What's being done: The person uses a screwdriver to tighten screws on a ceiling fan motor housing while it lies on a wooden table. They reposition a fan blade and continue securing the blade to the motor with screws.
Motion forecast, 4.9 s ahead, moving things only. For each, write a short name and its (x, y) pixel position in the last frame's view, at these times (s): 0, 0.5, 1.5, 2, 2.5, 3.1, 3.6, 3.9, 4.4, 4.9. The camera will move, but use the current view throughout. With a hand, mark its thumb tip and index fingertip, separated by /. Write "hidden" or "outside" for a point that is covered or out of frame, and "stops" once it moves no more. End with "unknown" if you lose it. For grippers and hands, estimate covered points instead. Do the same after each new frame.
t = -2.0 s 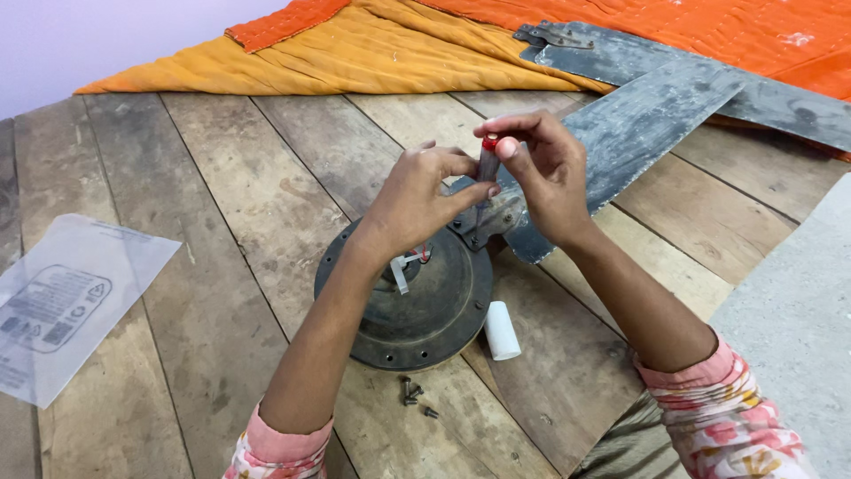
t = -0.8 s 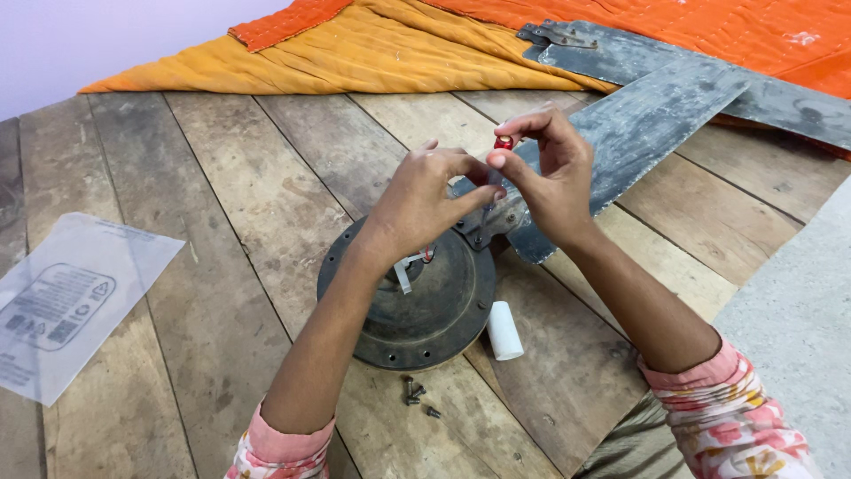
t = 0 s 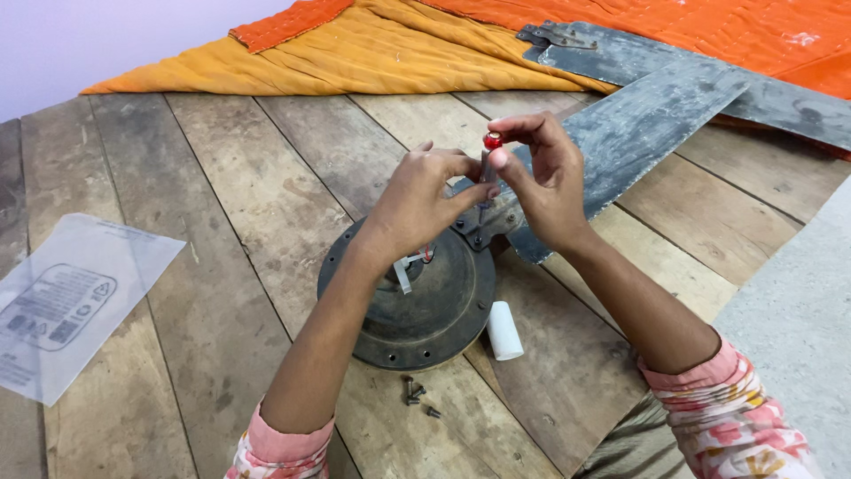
right hand: (491, 157)/(496, 127) (483, 163)/(499, 134) (488, 156)/(498, 130) (495, 154)/(486, 129) (501, 152)/(494, 133) (499, 151)/(502, 131) (476, 161)/(502, 141) (475, 159)/(505, 141) (480, 151)/(505, 135) (478, 161)/(476, 131)

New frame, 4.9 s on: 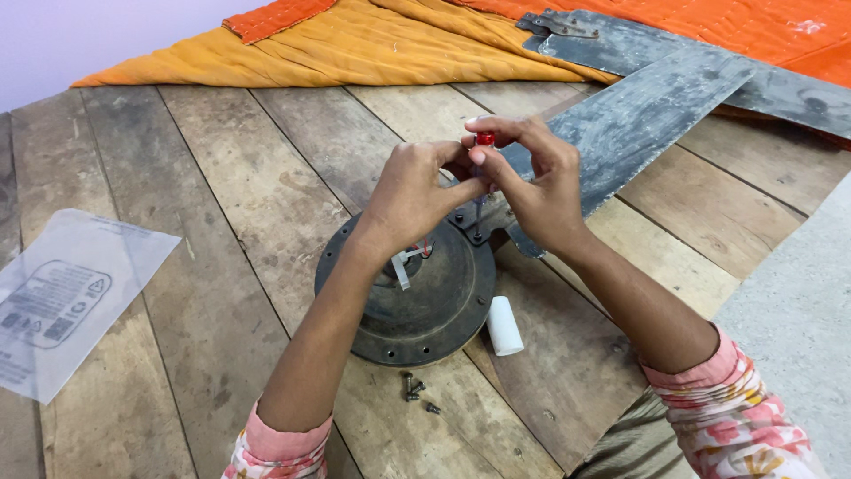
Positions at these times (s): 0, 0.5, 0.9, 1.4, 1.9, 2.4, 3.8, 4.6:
right hand: (476, 154)/(475, 123) (476, 155)/(476, 124) (492, 139)/(480, 112) (479, 151)/(482, 119) (475, 151)/(476, 121) (479, 151)/(471, 124) (480, 148)/(480, 120) (486, 144)/(485, 123)

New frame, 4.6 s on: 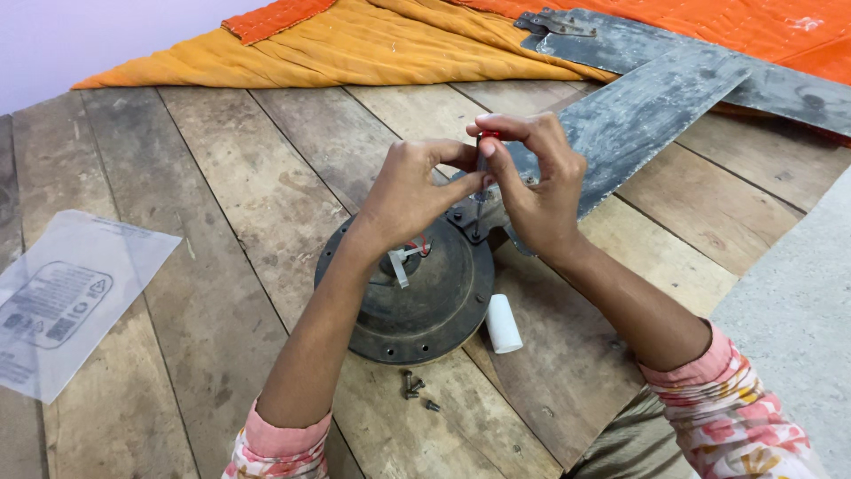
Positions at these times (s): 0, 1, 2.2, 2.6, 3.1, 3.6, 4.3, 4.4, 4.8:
left hand: (486, 179)/(484, 160) (486, 185)/(480, 164) (491, 192)/(487, 172) (486, 193)/(476, 173) (491, 193)/(486, 164) (489, 189)/(476, 167) (491, 189)/(473, 169) (491, 190)/(476, 172) (489, 190)/(476, 176)
right hand: (483, 143)/(483, 122) (471, 158)/(477, 127) (470, 153)/(470, 138) (476, 151)/(468, 128) (478, 147)/(481, 112) (473, 159)/(474, 121) (475, 158)/(474, 127) (479, 155)/(477, 119) (490, 147)/(476, 118)

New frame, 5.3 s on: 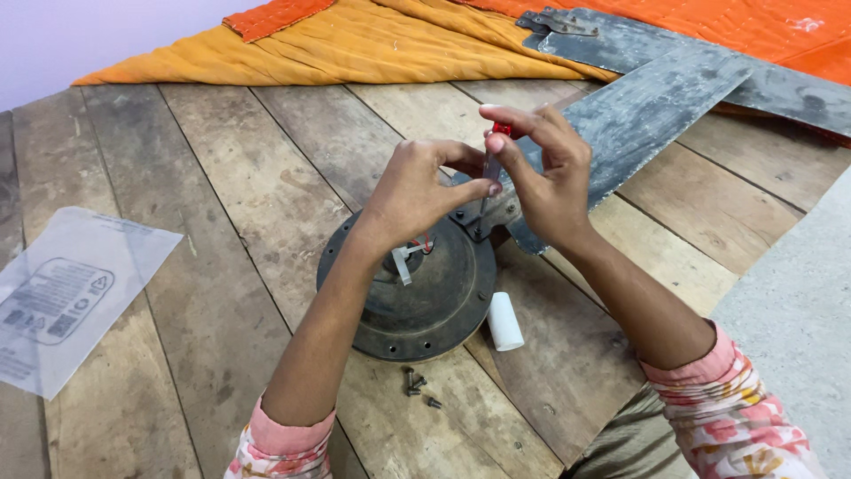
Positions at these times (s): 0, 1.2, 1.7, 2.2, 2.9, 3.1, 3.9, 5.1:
right hand: (488, 140)/(489, 109) (483, 151)/(487, 122) (493, 152)/(483, 131) (490, 146)/(486, 129) (497, 143)/(490, 113) (499, 141)/(484, 120) (487, 148)/(495, 134) (482, 153)/(492, 138)

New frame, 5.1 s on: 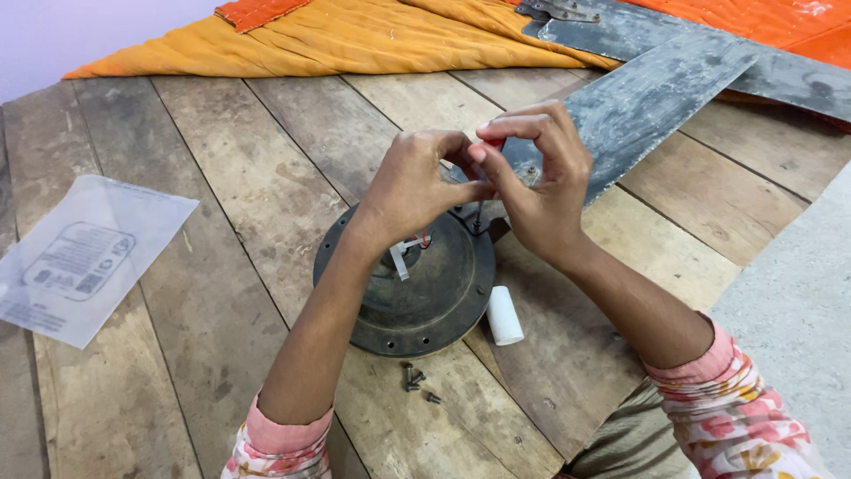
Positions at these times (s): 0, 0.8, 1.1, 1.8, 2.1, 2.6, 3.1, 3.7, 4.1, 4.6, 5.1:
clear screwdriver with red cap: (487, 170) (490, 162) (479, 147) (472, 150) (488, 152) (476, 261) (447, 324) (443, 255) (478, 135) (461, 140) (463, 141)
small dark screw: (476, 226) (476, 226) (476, 226) (469, 222) hidden hidden hidden (456, 393) stops
left hand: (493, 189)/(477, 163) (493, 188)/(484, 163) (485, 173)/(477, 161) (477, 176)/(464, 158) (490, 177)/(483, 147) (478, 289)/(473, 274) (447, 354)/(432, 331) (445, 284)/(441, 258) (468, 162)/(477, 123) (454, 165)/(461, 138) (461, 168)/(466, 151)
right hand: (478, 146)/(489, 130) (493, 134)/(493, 115) (507, 123)/(494, 95) (473, 226)/(472, 214) (476, 223)/(478, 212) (474, 344)/(467, 327) (447, 410)/(441, 393) (470, 292)/(457, 272) (459, 145)/(476, 76) (449, 145)/(458, 88) (452, 143)/(465, 90)

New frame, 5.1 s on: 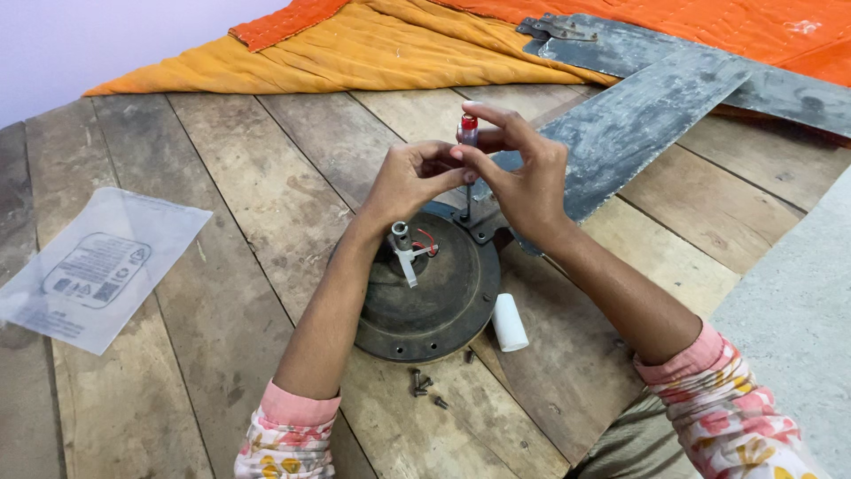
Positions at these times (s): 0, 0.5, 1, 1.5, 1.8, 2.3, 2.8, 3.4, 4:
left hand: (466, 175)/(471, 159) (462, 173)/(467, 157) (462, 174)/(466, 164) (467, 187)/(470, 178) (463, 184)/(465, 174) (459, 178)/(466, 163) (467, 184)/(475, 174) (462, 165)/(467, 141) (470, 147)/(470, 134)
right hand: (458, 150)/(470, 102) (455, 149)/(467, 103) (454, 151)/(460, 103) (454, 139)/(462, 113) (461, 141)/(461, 113) (460, 137)/(467, 111) (461, 137)/(474, 110) (466, 134)/(476, 105) (470, 131)/(469, 99)

